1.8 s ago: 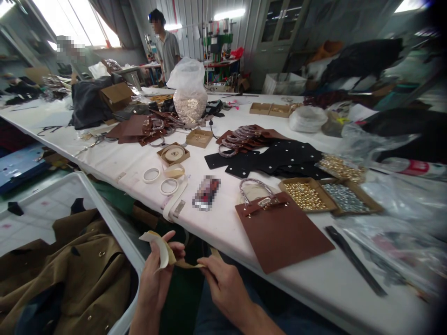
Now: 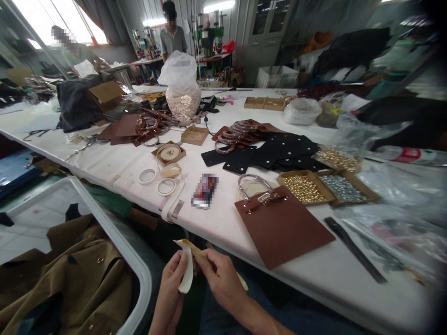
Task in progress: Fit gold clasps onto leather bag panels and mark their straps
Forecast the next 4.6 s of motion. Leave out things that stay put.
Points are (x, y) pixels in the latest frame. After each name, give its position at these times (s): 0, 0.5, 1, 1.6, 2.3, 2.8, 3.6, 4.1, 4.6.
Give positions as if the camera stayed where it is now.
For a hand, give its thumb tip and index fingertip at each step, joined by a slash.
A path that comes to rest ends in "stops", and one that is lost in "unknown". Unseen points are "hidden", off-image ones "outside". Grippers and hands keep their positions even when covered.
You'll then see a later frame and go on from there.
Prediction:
tan tape strip with white backing: (194, 250) (216, 248) (207, 259) (201, 256) (236, 170) (236, 176) (219, 240) (229, 242) (254, 247)
left hand: (188, 254)/(191, 264) (203, 274)/(205, 277) (193, 265)/(192, 279) (200, 259)/(202, 269) (191, 262)/(197, 256) (176, 265)/(180, 261) outside/(194, 275) (205, 296)/(211, 279) outside
right hand: (198, 256)/(199, 271) (222, 235)/(216, 229) (217, 264)/(208, 240) (203, 280)/(199, 251) (245, 113)/(244, 123) (236, 96)/(240, 101) (211, 293)/(192, 279) (224, 304)/(203, 288) outside/(209, 291)

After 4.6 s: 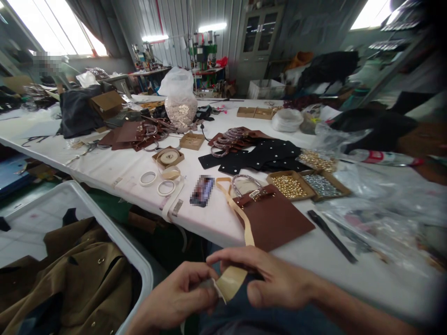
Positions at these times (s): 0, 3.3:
tan tape strip with white backing: (246, 228) (232, 176)
left hand: (225, 299)/(220, 307) (163, 215)/(158, 211)

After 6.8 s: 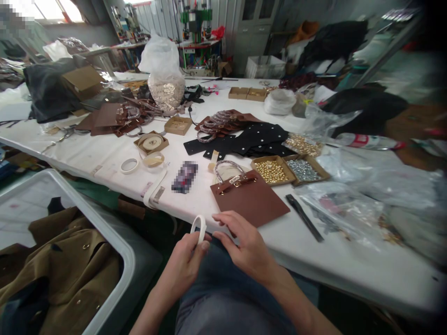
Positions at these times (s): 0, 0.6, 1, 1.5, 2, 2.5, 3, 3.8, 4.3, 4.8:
thin white tape roll: (198, 229) (200, 233) (200, 233) (199, 234) (198, 233) (174, 217) (193, 196) (201, 197) stops
left hand: (206, 242)/(211, 246) (207, 247)/(211, 253) (204, 239)/(206, 228) (204, 233)/(209, 230) (204, 232)/(206, 239) (185, 214)/(187, 219) (202, 202)/(203, 186) (230, 201)/(241, 195) (235, 206)/(240, 186) (240, 203)/(244, 184)
right hand: (219, 233)/(211, 223) (213, 233)/(206, 239) (212, 233)/(207, 238) (214, 232)/(206, 235) (215, 231)/(209, 235) (240, 223)/(233, 222) (254, 207)/(252, 200) (253, 196)/(244, 191) (250, 195)/(240, 186) (248, 194)/(240, 185)

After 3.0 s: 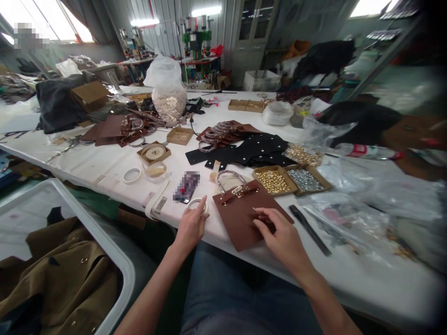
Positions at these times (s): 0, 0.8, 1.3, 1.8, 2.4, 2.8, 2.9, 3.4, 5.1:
brown leather bag panel with handle and clasp: (250, 213) (258, 217) (259, 217) (260, 216) (261, 216) (260, 216) (260, 215) (260, 214) (289, 208)
left hand: (206, 214)/(207, 197) (235, 212)/(246, 206) (240, 218)/(244, 198) (245, 215)/(248, 195) (247, 213)/(248, 194) (247, 214)/(247, 194) (247, 213)/(247, 193) (246, 214)/(245, 195) (304, 202)/(297, 185)
right hand: (259, 220)/(257, 212) (258, 208)/(248, 203) (254, 207)/(245, 197) (253, 206)/(245, 196) (253, 205)/(246, 195) (252, 203)/(246, 194) (251, 201)/(245, 193) (253, 199)/(248, 198) (246, 193)/(245, 198)

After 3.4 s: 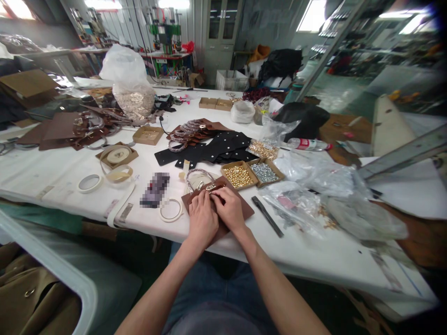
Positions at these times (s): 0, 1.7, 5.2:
brown leather bag panel with handle and clasp: (217, 210) (242, 201) hidden
left hand: (210, 210)/(209, 192) (255, 193)/(249, 179) (159, 241)/(164, 252)
right hand: (215, 195)/(210, 195) (210, 190)/(209, 195) (215, 223)/(215, 219)

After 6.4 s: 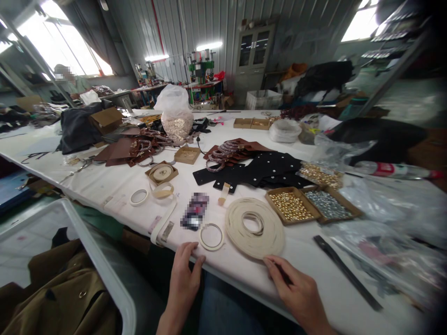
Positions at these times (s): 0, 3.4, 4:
brown leather bag panel with handle and clasp: hidden (306, 244) (258, 275)
right hand: (270, 266)/(266, 261) (255, 230)/(260, 228) (259, 233)/(255, 223)

